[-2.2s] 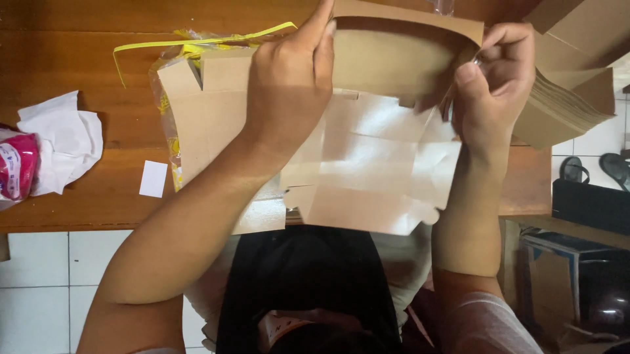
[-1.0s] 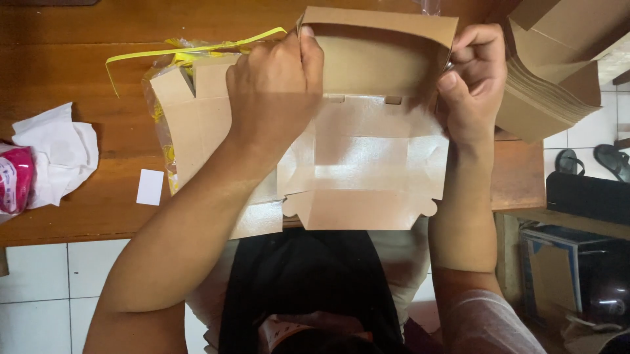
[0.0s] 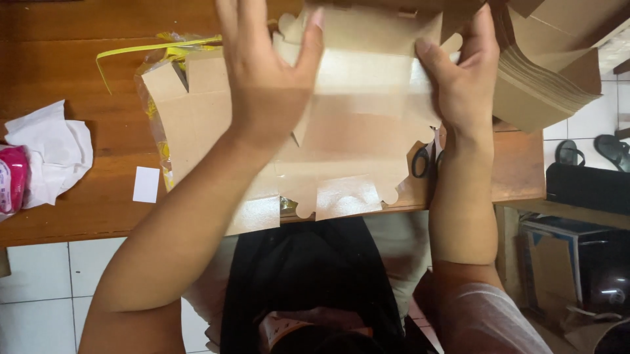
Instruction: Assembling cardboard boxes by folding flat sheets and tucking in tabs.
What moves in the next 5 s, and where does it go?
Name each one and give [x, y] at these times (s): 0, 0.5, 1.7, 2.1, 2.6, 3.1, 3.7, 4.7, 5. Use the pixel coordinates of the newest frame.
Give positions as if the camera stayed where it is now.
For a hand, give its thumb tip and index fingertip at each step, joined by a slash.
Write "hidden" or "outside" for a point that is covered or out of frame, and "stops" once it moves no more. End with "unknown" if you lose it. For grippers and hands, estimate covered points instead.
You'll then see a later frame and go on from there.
brown cardboard food box: [372, 49] [333, 68] [364, 73] [349, 66] [347, 71] [336, 69] [334, 72] [290, 45] [310, 54]
left hand: [314, 14]/outside [410, 175]/[423, 139] [392, 99]/[383, 116] [367, 86]/[367, 97] [353, 77]/[353, 86] [343, 75]/[351, 82] [341, 63]/[340, 77] [342, 51]/[320, 8] [385, 90]/[385, 56]
right hand: [419, 38]/[447, 11] [383, 80]/[407, 65] [425, 67]/[431, 68] [402, 74]/[414, 64] [374, 84]/[376, 84] [362, 84]/[363, 86] [356, 84]/[358, 81] [393, 106]/[377, 69] [405, 97]/[405, 91]

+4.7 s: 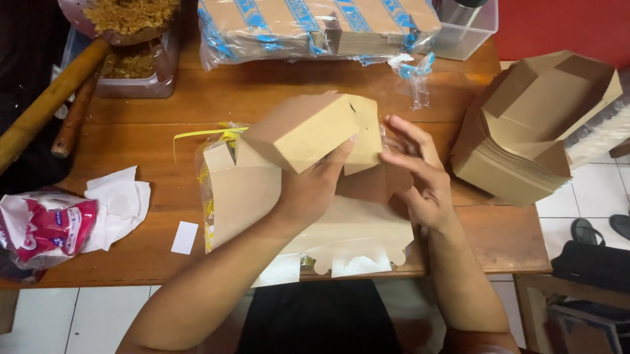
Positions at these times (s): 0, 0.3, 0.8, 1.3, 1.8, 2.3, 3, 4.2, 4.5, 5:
brown cardboard food box: [320, 138] [333, 142] [332, 140] [332, 136] [316, 143] [400, 147] [392, 166] [387, 176] [358, 165] [348, 170]
left hand: [357, 142]/[342, 114] [389, 170]/[389, 146] [398, 165]/[393, 165] [402, 155]/[394, 149] [384, 166]/[376, 151] [375, 185]/[370, 177] [366, 172]/[382, 143] [365, 162]/[357, 185] [360, 175]/[358, 174] [364, 155]/[363, 158]
right hand: [395, 181]/[382, 155] [405, 174]/[406, 170] [396, 160]/[409, 157] [398, 151]/[415, 148] [393, 164]/[387, 151] [476, 143]/[442, 105] [425, 126]/[433, 107] [413, 156]/[392, 132] [420, 186]/[398, 147] [393, 184]/[400, 163]

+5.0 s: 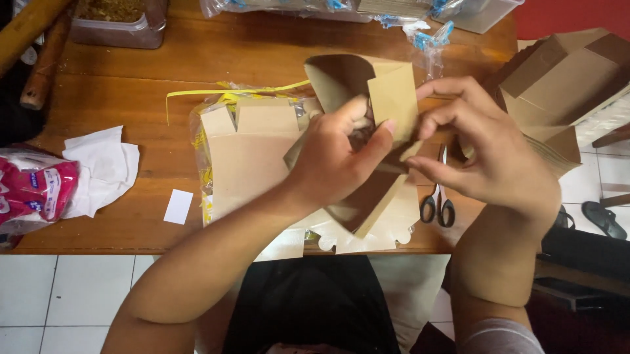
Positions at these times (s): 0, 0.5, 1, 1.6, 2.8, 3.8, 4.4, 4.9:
brown cardboard food box: [369, 143] [362, 141] [354, 132] [351, 126] [348, 117] [352, 126] [351, 131] [333, 96]
left hand: [393, 126]/[388, 130] [386, 126]/[379, 130] [391, 125]/[381, 137] [391, 121]/[387, 122] [395, 122]/[389, 119] [388, 110]/[382, 110] [380, 115]/[376, 108] [379, 131]/[382, 113]
right hand: [415, 161]/[425, 138] [406, 122]/[423, 123] [401, 120]/[420, 121] [398, 118]/[419, 108] [396, 111]/[413, 108] [400, 115]/[408, 98] [395, 120]/[403, 104] [399, 117]/[409, 88]

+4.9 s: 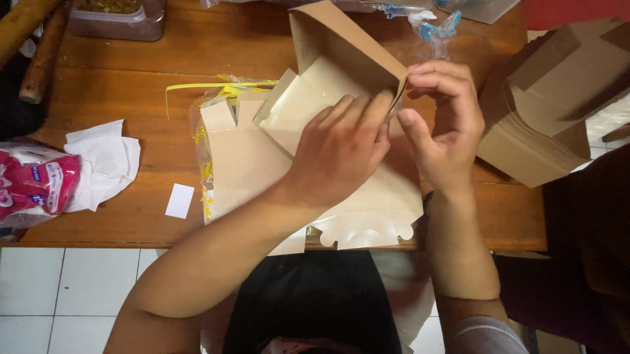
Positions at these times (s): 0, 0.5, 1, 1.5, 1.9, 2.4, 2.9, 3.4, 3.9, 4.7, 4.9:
brown cardboard food box: [335, 88] [323, 98] [330, 89] [337, 94] [332, 87] [330, 87] [327, 90] [327, 87] [323, 85] [333, 81] [329, 81]
left hand: [382, 124]/[385, 106] [374, 127]/[383, 108] [363, 126]/[365, 129] [385, 123]/[378, 118] [377, 118]/[379, 113] [375, 118]/[378, 111] [376, 120]/[377, 114] [380, 111]/[378, 105] [371, 112]/[372, 111] [365, 116]/[354, 128] [362, 111]/[350, 124]
right hand: [403, 110]/[414, 80] [400, 96]/[403, 91] [420, 85]/[405, 89] [397, 119]/[415, 80] [387, 110]/[411, 80] [389, 109]/[411, 81] [389, 112]/[409, 84] [389, 114]/[410, 81] [383, 116]/[403, 80] [383, 107]/[403, 84] [382, 104]/[399, 83]

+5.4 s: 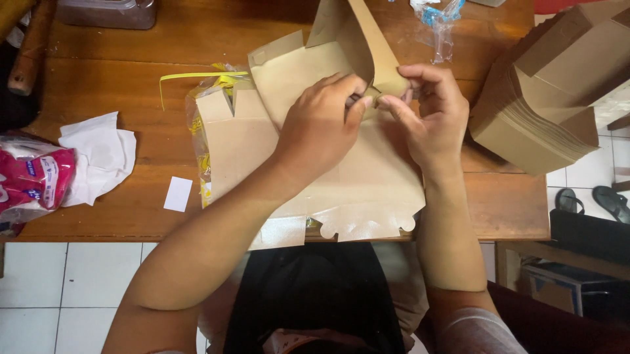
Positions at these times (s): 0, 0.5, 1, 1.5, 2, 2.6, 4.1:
brown cardboard food box: [330, 64] [331, 63] [336, 61] [328, 61] [349, 64] [353, 72] [399, 112]
left hand: [364, 99]/[359, 105] [360, 100]/[353, 113] [370, 101]/[373, 98] [368, 100]/[381, 91] [390, 111]/[403, 104] [383, 108]/[399, 101] [397, 125]/[375, 115]
right hand: [380, 98]/[404, 72] [382, 90]/[406, 69] [392, 90]/[414, 65] [389, 93]/[408, 68] [395, 115]/[407, 73] [395, 106]/[409, 79] [445, 61]/[434, 61]

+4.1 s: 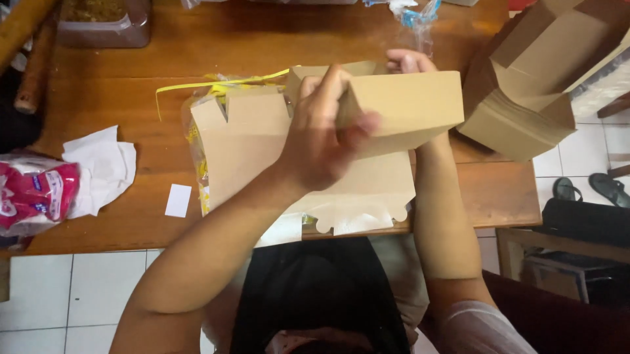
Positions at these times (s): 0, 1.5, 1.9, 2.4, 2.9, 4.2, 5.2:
brown cardboard food box: [379, 108] [339, 130] [339, 134] [344, 140] [338, 139] [340, 138] [332, 135]
left hand: [370, 116]/[353, 111] [292, 86]/[281, 71] [286, 78]/[286, 76] [285, 77]/[285, 77] [284, 76]/[285, 77] [282, 79]/[284, 77] [292, 94]/[286, 76]
right hand: [420, 61]/[410, 61] [394, 69]/[378, 58] [374, 72]/[360, 71] [376, 74]/[362, 73] [375, 74]/[361, 73] [373, 77]/[363, 76] [373, 87]/[369, 83]

